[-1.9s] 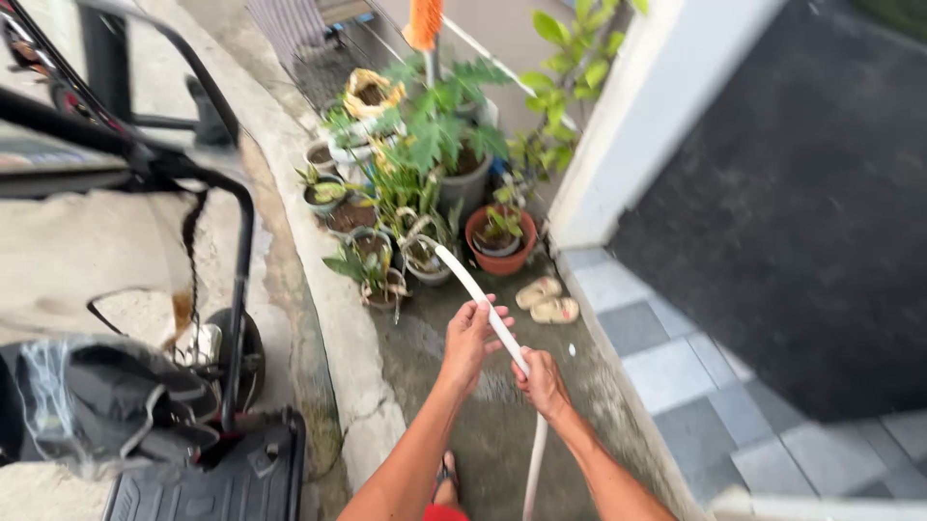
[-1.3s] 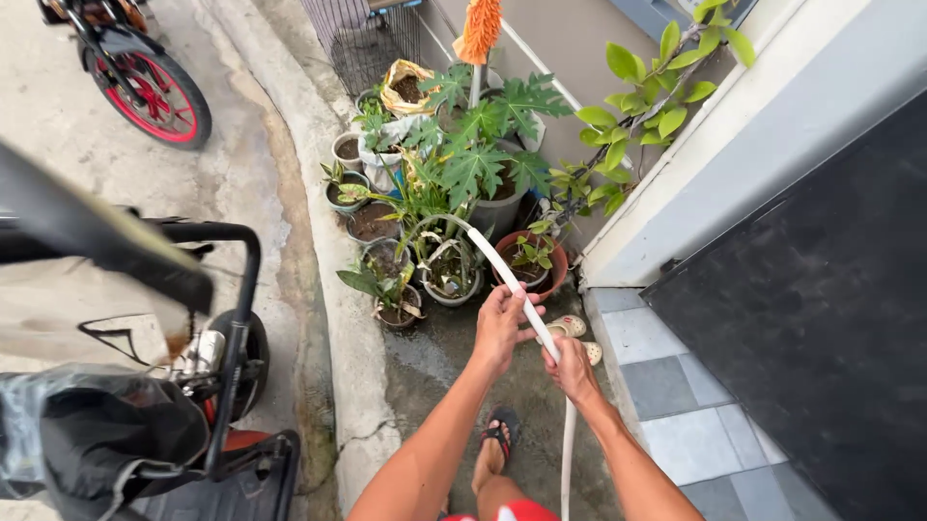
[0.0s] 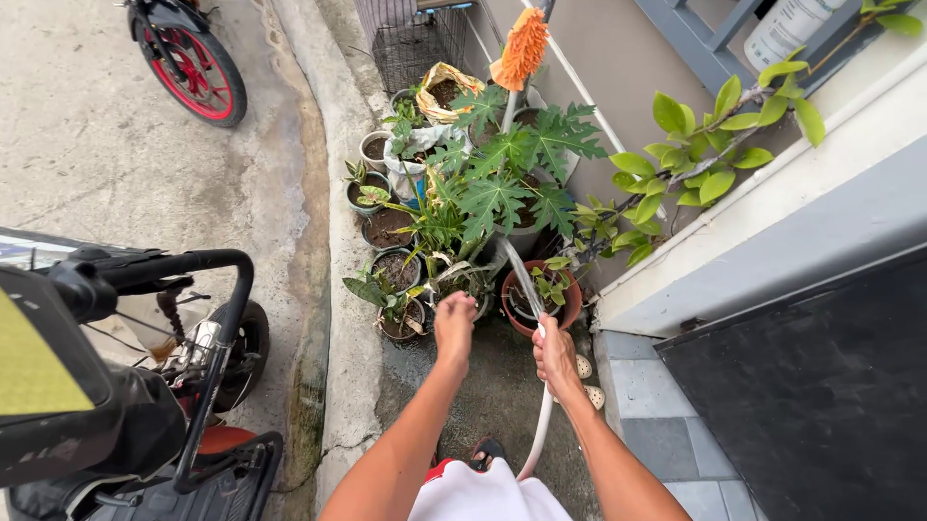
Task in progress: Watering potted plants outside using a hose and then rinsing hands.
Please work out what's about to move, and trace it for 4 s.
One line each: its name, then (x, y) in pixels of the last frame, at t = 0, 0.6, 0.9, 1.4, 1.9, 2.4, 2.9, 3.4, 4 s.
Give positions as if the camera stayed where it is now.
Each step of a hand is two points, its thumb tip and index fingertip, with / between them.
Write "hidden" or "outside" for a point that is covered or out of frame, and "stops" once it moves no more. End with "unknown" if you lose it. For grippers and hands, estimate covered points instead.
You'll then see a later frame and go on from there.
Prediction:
white garden hose: (546, 410) (564, 412) (561, 414) (546, 419) (539, 416) (538, 409) (532, 404) (541, 395) (551, 347)
left hand: (464, 300)/(465, 293) (470, 280)/(476, 276) (476, 278)/(482, 274) (472, 274)/(479, 270) (462, 272)/(470, 267) (460, 271)/(468, 266) (456, 268)/(464, 264) (452, 239)/(459, 235) (446, 219)/(455, 215)
right hand: (545, 316)/(545, 346) (580, 317)/(567, 351) (583, 322)/(566, 353) (566, 323)/(547, 352) (563, 326)/(544, 353) (558, 319)/(543, 349) (551, 316)/(538, 343) (553, 297)/(539, 328) (561, 235)/(556, 261)

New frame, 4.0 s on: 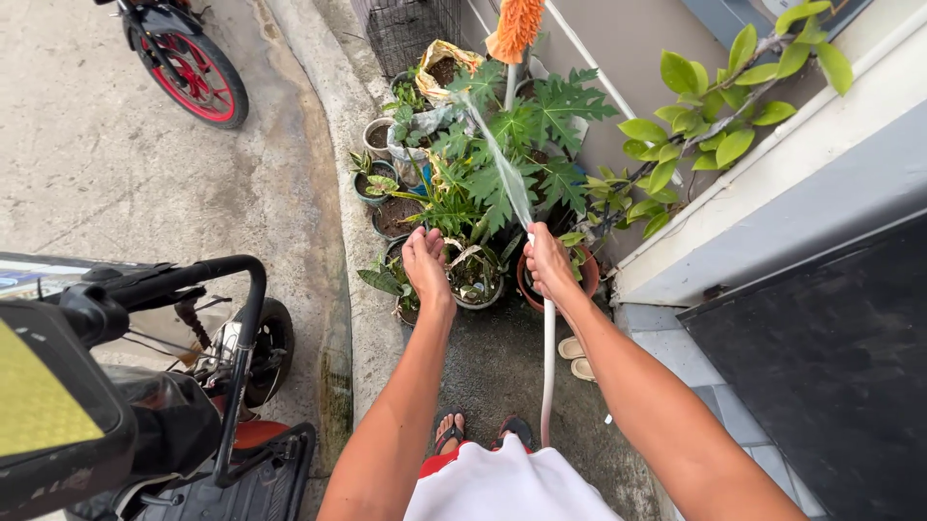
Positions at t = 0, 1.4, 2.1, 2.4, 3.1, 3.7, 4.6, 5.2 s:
white garden hose: (549, 340) (570, 389) (573, 395) (577, 397) (566, 400) stops
left hand: (415, 235)/(423, 228) (418, 239)/(426, 231) (421, 241)/(430, 234) (425, 243)/(434, 235) (467, 297)/(473, 297) (528, 284)/(546, 296) (543, 283)/(559, 296) (540, 281)/(556, 293)
right hand: (534, 226)/(535, 254) (559, 279)/(554, 306) (584, 281)/(570, 309) (594, 284)/(580, 314) (579, 289)/(565, 318) (575, 290)/(559, 318) (586, 291)/(568, 319) (586, 287)/(567, 316)

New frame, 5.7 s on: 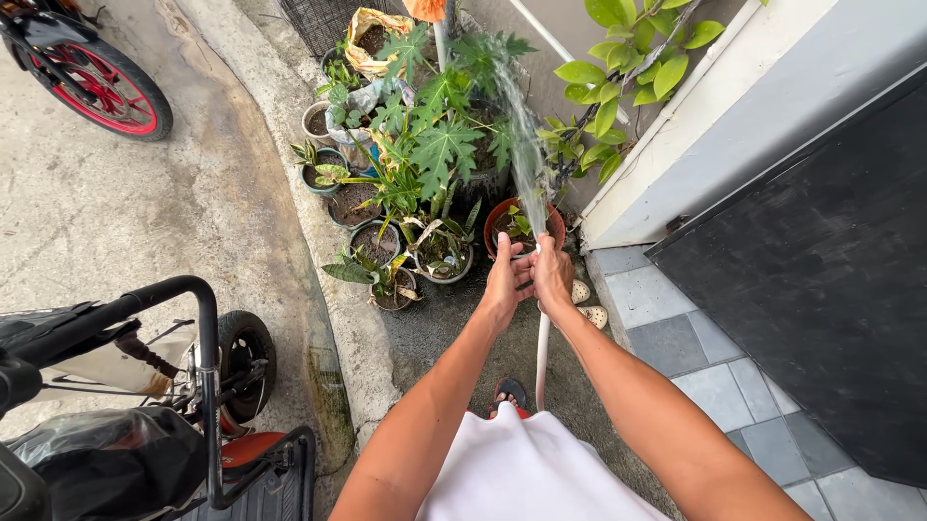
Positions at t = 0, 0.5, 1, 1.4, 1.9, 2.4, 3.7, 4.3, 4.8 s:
white garden hose: (542, 346) (543, 344) (541, 345) (541, 344) (542, 341) (544, 341) (543, 343) (546, 347) (568, 359)
left hand: (502, 237)/(521, 246) (501, 236)/(521, 245) (502, 235)/(521, 244) (502, 235)/(521, 243) (500, 230)/(520, 237) (501, 232)/(520, 239) (504, 234)/(522, 242) (510, 236)/(531, 245) (554, 249)/(570, 261)
right hand: (545, 234)/(534, 265) (544, 233)/(534, 265) (546, 232)/(535, 264) (547, 232)/(535, 263) (546, 224)/(534, 257) (544, 224)/(535, 258) (546, 231)/(539, 261) (552, 232)/(543, 265) (597, 253)/(578, 281)

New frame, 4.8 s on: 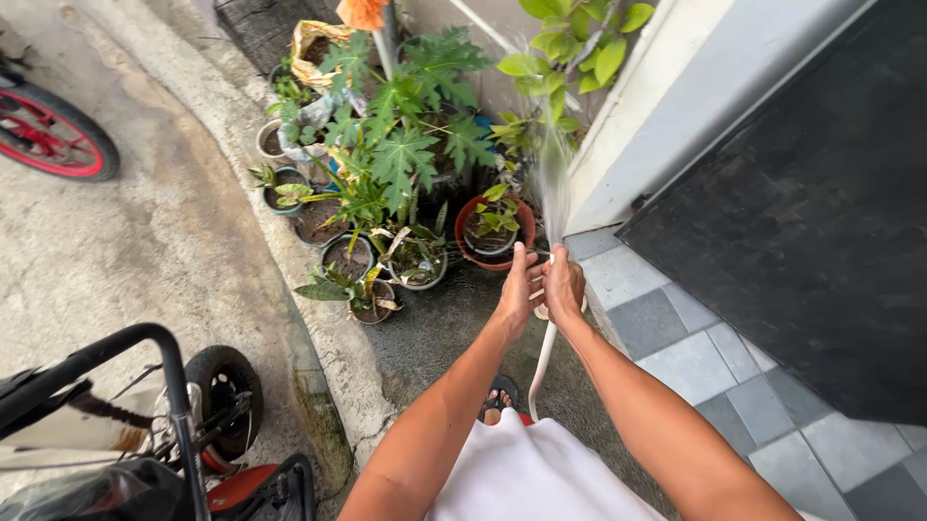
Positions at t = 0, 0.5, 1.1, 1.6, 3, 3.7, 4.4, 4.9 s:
white garden hose: (545, 353) (564, 352) (547, 354) (551, 351) (551, 343) (541, 361) (547, 395) (542, 435)
left hand: (517, 246)/(536, 255) (539, 227)/(559, 236) (545, 243)/(563, 251) (537, 235)/(558, 243) (529, 225)/(552, 231) (526, 255)/(547, 267) (529, 295)/(547, 306) (519, 334)/(535, 344)
right hand: (560, 245)/(546, 275) (589, 228)/(565, 260) (604, 249)/(580, 272) (593, 233)/(571, 262) (593, 224)/(567, 255) (577, 262)/(554, 285) (576, 300)/(555, 323) (561, 337)/(544, 359)

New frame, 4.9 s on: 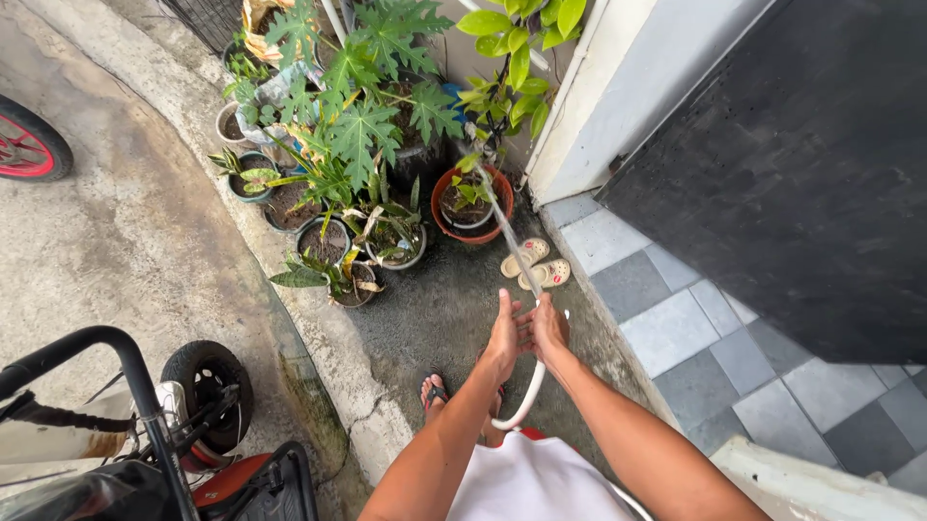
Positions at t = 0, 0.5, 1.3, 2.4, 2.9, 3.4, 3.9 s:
white garden hose: (533, 389) (537, 432) (530, 427) (489, 349) (481, 348) (471, 353) (469, 356)
left hand: (502, 293)/(520, 302) (507, 332)/(527, 341) (494, 320)/(512, 325) (393, 259)/(426, 252) (378, 262)/(411, 253) (359, 270)/(396, 262) (351, 277)/(388, 265)
right hand: (545, 292)/(530, 316) (553, 334)/(527, 358) (536, 321)/(515, 350) (448, 239)/(449, 273) (426, 243)/(430, 276) (406, 255)/(413, 284) (399, 264)/(410, 291)

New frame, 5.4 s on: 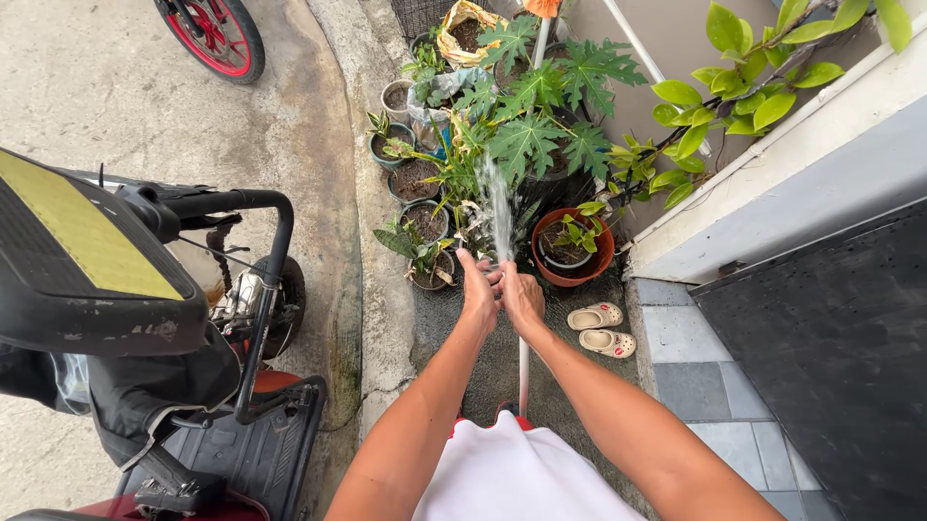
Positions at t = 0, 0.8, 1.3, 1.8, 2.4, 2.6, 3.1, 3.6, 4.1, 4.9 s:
white garden hose: (523, 369) (517, 375) (513, 376) (513, 378) (520, 374) (518, 374) (516, 375) (513, 378) (507, 385) (501, 392)
left hand: (460, 253)/(490, 261) (445, 259)/(476, 266) (438, 261)/(470, 266) (440, 261)/(470, 268) (453, 258)/(477, 258) (449, 252)/(450, 245) (441, 244)/(444, 243) (436, 247)/(437, 244) (427, 251)/(428, 249) (416, 260)/(412, 255)
right hand: (507, 261)/(495, 290) (492, 265)/(482, 295) (483, 266)/(477, 298) (486, 266)/(478, 298) (499, 262)/(494, 291) (499, 263)/(496, 295) (494, 265)/(491, 300) (487, 268)/(486, 298) (480, 277)/(480, 311) (472, 284)/(475, 313)

